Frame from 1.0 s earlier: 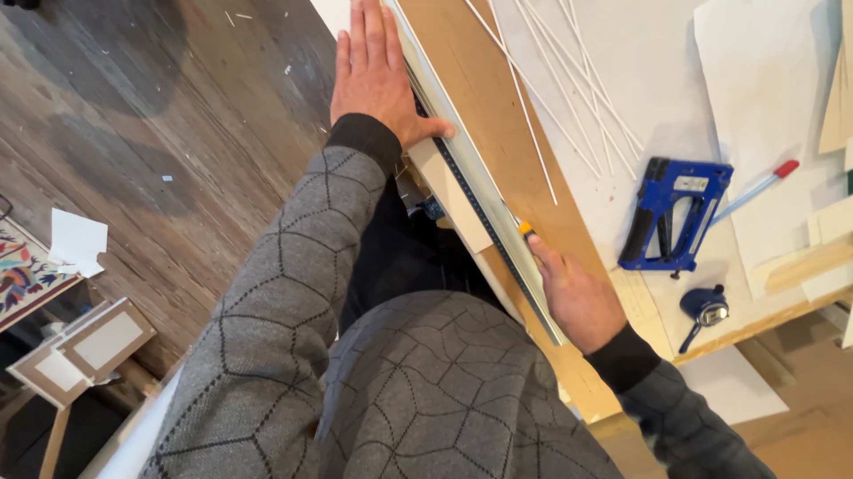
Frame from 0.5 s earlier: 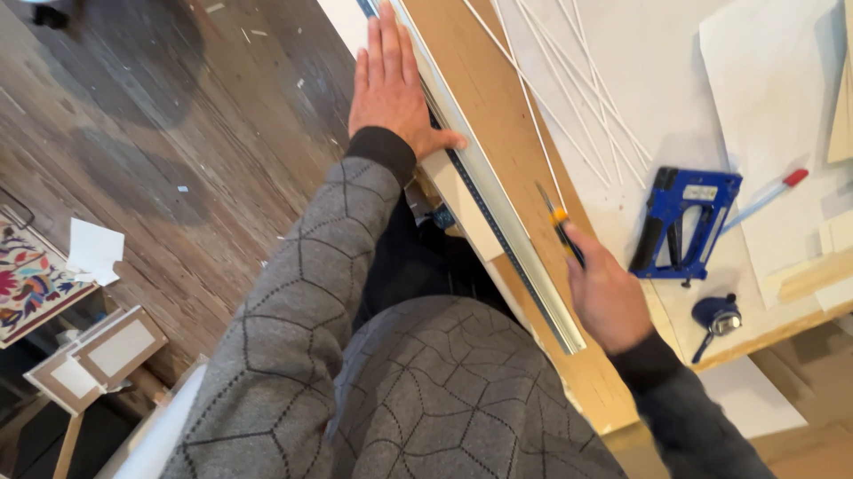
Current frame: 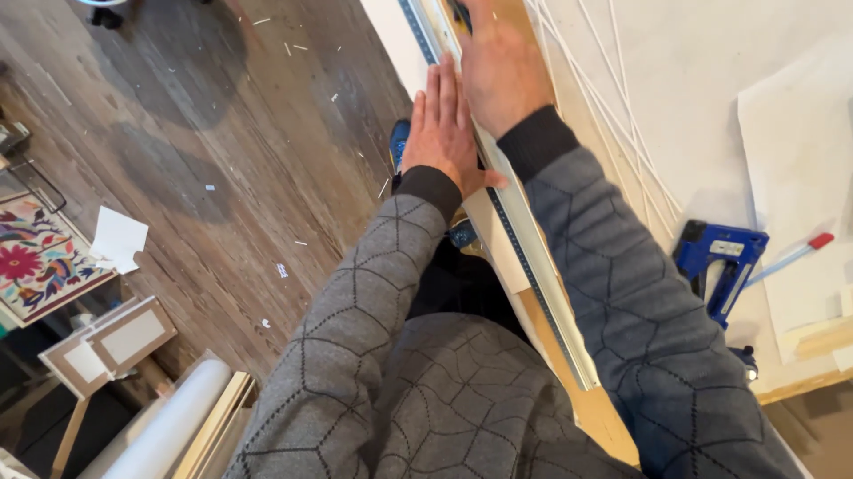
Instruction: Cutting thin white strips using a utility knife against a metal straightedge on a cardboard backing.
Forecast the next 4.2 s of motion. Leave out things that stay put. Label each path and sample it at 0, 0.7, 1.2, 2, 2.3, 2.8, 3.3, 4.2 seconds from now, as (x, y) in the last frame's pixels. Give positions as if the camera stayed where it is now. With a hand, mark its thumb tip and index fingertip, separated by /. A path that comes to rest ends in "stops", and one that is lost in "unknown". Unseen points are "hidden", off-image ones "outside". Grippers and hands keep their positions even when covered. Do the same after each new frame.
yellow and black utility knife: (460, 12) outside (462, 39) (556, 235) (570, 273) (586, 314) (628, 340) (623, 343)
thin white strip: hidden hidden hidden hidden hidden hidden (550, 189) (543, 121)
left hand: (506, 184)/(453, 70) (507, 183)/(451, 73) (506, 185)/(455, 69) (513, 180)/(462, 62) stops
right hand: (462, 43)/(467, 3) (444, 16)/(451, 8) (471, 78)/(468, 53) (564, 279)/(563, 245) (579, 315)/(578, 280) (594, 359)/(592, 322) (619, 377)/(631, 341) (611, 360)/(643, 346)

